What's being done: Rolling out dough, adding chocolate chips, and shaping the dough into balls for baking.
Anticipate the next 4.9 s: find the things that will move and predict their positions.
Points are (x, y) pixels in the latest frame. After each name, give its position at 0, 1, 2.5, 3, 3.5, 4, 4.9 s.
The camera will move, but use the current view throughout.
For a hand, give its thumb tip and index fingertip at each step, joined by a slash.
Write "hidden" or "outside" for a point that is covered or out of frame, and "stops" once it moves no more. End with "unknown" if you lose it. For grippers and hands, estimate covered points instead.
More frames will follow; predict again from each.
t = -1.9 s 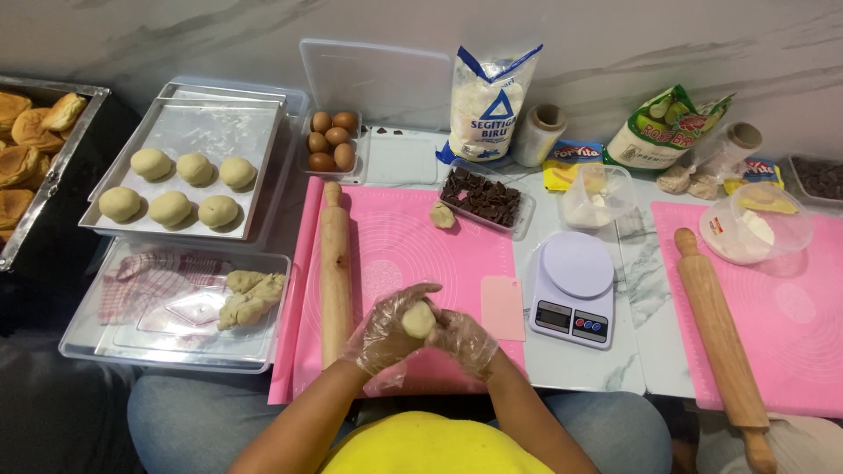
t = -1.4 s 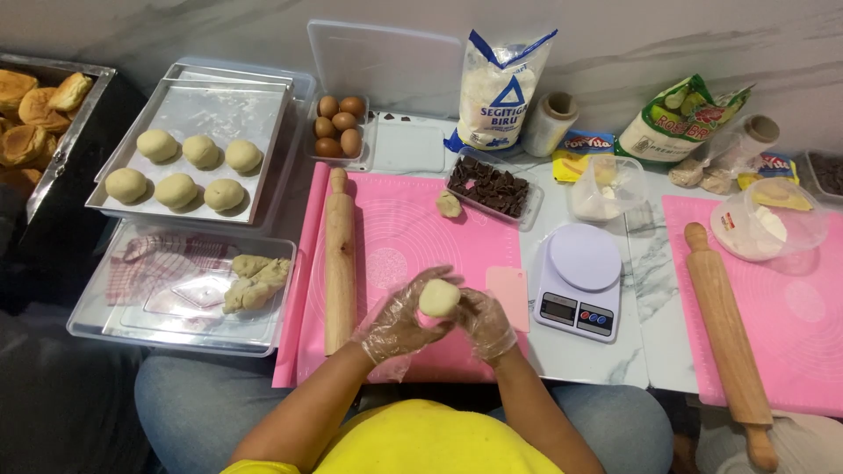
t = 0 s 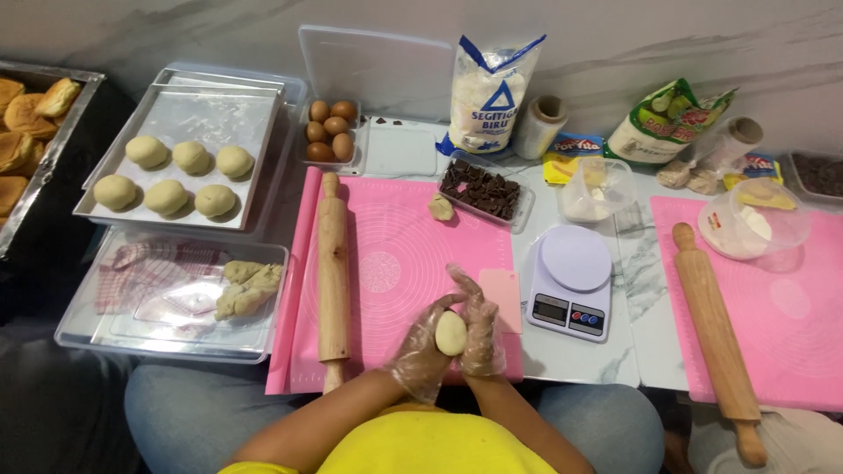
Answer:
pale dough ball: (450, 333) (428, 312) (456, 330) (425, 321) (430, 324) (433, 308) (440, 317)
left hand: (464, 351)/(462, 298) (454, 333)/(440, 292) (432, 302)/(447, 286) (403, 288)/(425, 272) (397, 283)/(422, 266) (419, 287)/(433, 271) (410, 288)/(411, 282)
right hand: (497, 309)/(456, 273) (453, 324)/(432, 281) (482, 308)/(458, 277) (421, 314)/(413, 300) (423, 327)/(430, 307) (413, 333)/(442, 273) (418, 330)/(422, 277)

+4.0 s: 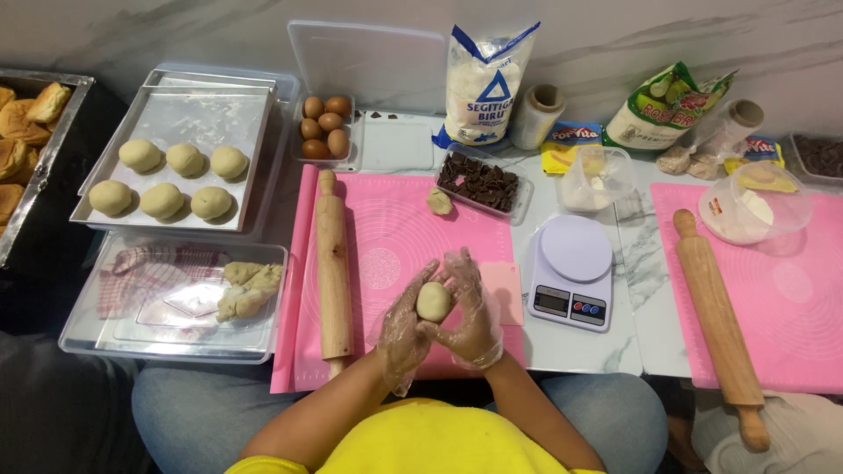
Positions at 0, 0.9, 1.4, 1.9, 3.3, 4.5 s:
pale dough ball: (433, 302) (440, 310) (444, 314) hidden (451, 315) (436, 309)
left hand: (418, 281)/(432, 264) (409, 281)/(411, 275) (436, 292)/(449, 279) (446, 290)/(456, 273) (432, 280)/(454, 288) (429, 273)/(448, 293)
right hand: (413, 327)/(441, 266) (418, 324)/(421, 270) (502, 293)/(462, 242) (434, 292)/(428, 255) (428, 310)/(442, 290) (413, 330)/(423, 282)

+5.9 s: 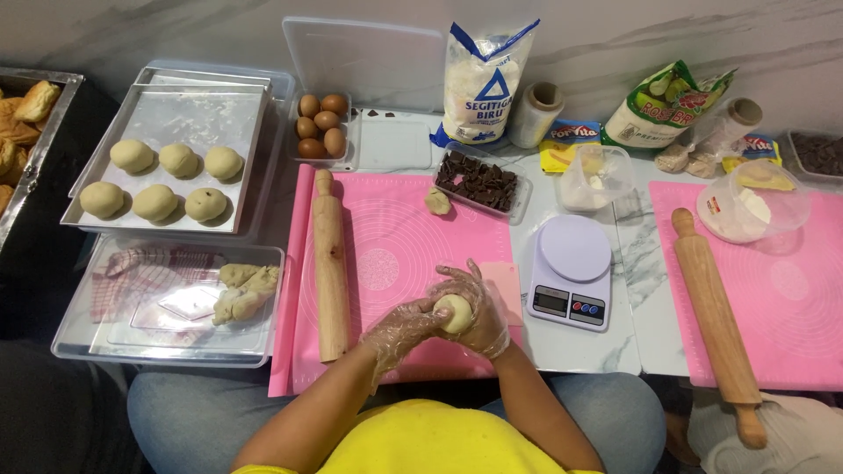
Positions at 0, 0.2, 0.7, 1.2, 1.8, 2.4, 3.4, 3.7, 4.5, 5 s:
left hand: (447, 310)/(451, 295) (451, 313)/(453, 294) (445, 305)/(454, 298) (448, 308)/(452, 306) (449, 305)/(456, 309) (450, 289)/(469, 312) (458, 315)/(438, 282) (466, 338)/(456, 284) (458, 335)/(460, 290) (475, 326)/(454, 285)
right hand: (423, 328)/(433, 303) (427, 323)/(435, 302) (424, 330)/(432, 270) (421, 326)/(432, 301) (444, 296)/(439, 298) (435, 302)/(436, 297) (440, 303)/(448, 303) (448, 326)/(470, 294) (441, 333)/(447, 289) (441, 319)/(448, 275)

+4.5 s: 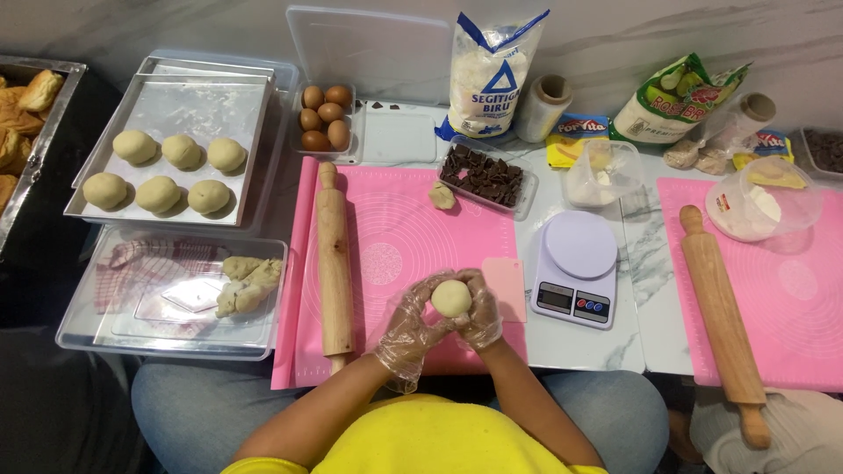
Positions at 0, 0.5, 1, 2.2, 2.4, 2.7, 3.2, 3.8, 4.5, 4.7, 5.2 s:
pale dough ball: (450, 299) (451, 297) (450, 301) (447, 315) (438, 305) (447, 309) (450, 312) (452, 311) (412, 283) (434, 297) (437, 313)
left hand: (461, 328)/(463, 283) (478, 319)/(458, 277) (463, 337)/(456, 287) (480, 338)/(464, 296) (475, 321)/(453, 285) (472, 343)/(456, 288) (476, 332)/(453, 291) (477, 331)/(457, 288) (445, 297)/(419, 266) (456, 321)/(441, 276) (415, 271)/(449, 283)
right hand: (443, 325)/(451, 282) (444, 311)/(452, 268) (437, 318)/(455, 263) (420, 338)/(426, 295) (417, 327)/(436, 284) (427, 337)/(438, 286) (434, 311)/(440, 291) (424, 296)/(430, 287) (449, 289)/(452, 258) (424, 313)/(435, 269) (410, 316)/(422, 287)

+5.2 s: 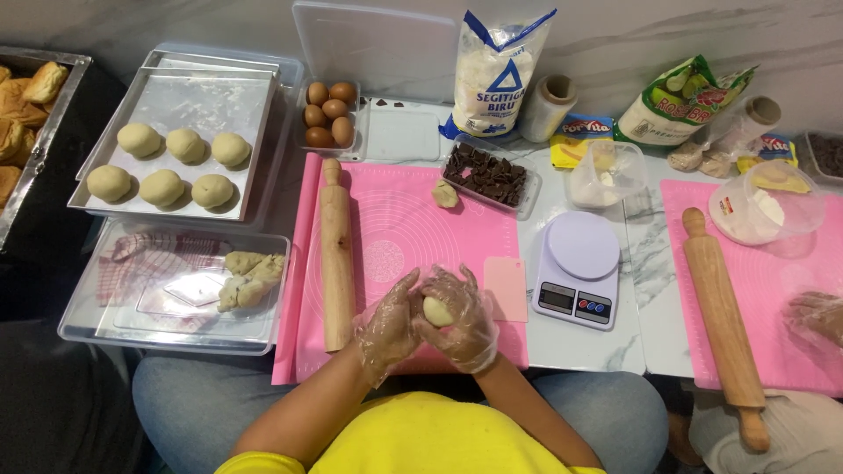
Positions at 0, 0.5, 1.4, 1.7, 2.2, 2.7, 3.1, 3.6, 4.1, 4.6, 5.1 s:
pale dough ball: (439, 309) (429, 317) (401, 308) (391, 304) (401, 321) (384, 308) (389, 308) stops
left hand: (417, 267)/(450, 280) (420, 274)/(454, 283) (391, 276)/(442, 276) (376, 263)/(424, 277) (378, 269)/(418, 283) (366, 255)/(410, 262) (371, 261)/(420, 271) (331, 357)/(316, 275) (374, 259)/(419, 279) (343, 331)/(334, 272) (373, 259)/(416, 279)
right hand: (411, 312)/(424, 283) (417, 306)/(421, 291) (417, 341)/(428, 284) (368, 326)/(388, 260) (426, 319)/(442, 298) (356, 332)/(379, 278) (365, 332)/(365, 276) (339, 345)/(329, 272) (411, 274)/(379, 221) (357, 325)/(354, 252) (381, 339)/(399, 271)

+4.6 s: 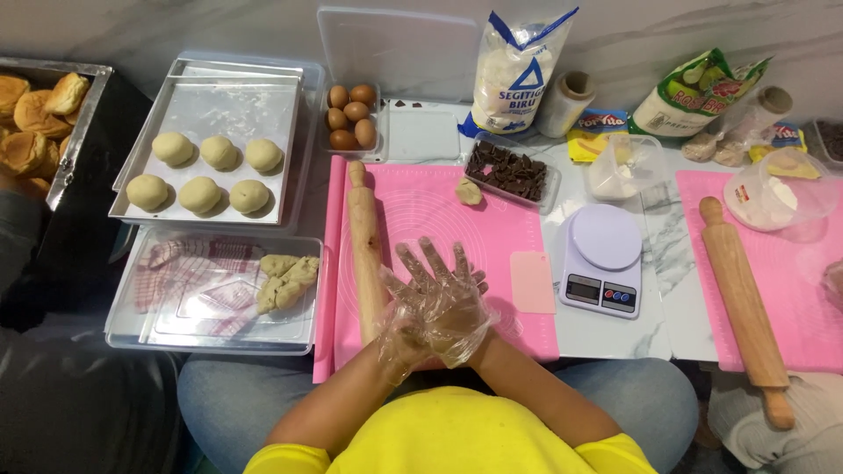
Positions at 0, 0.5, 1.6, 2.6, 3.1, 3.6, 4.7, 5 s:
pale dough ball: (438, 305) (441, 303) (455, 311) (449, 315) (454, 309) (451, 308) (450, 320) (450, 316)
left hand: (393, 327)/(381, 270) (413, 257)/(458, 275) (424, 267)/(467, 273) (423, 262)/(478, 273) (431, 270)/(467, 271) (429, 262)/(472, 278) (430, 266)/(484, 276) (422, 263)/(482, 271)
right hand: (411, 320)/(404, 250) (429, 333)/(446, 267) (482, 306)/(461, 259) (428, 329)/(426, 294) (460, 310)/(444, 271) (471, 283)/(444, 269) (430, 329)/(446, 276) (427, 330)/(449, 274)

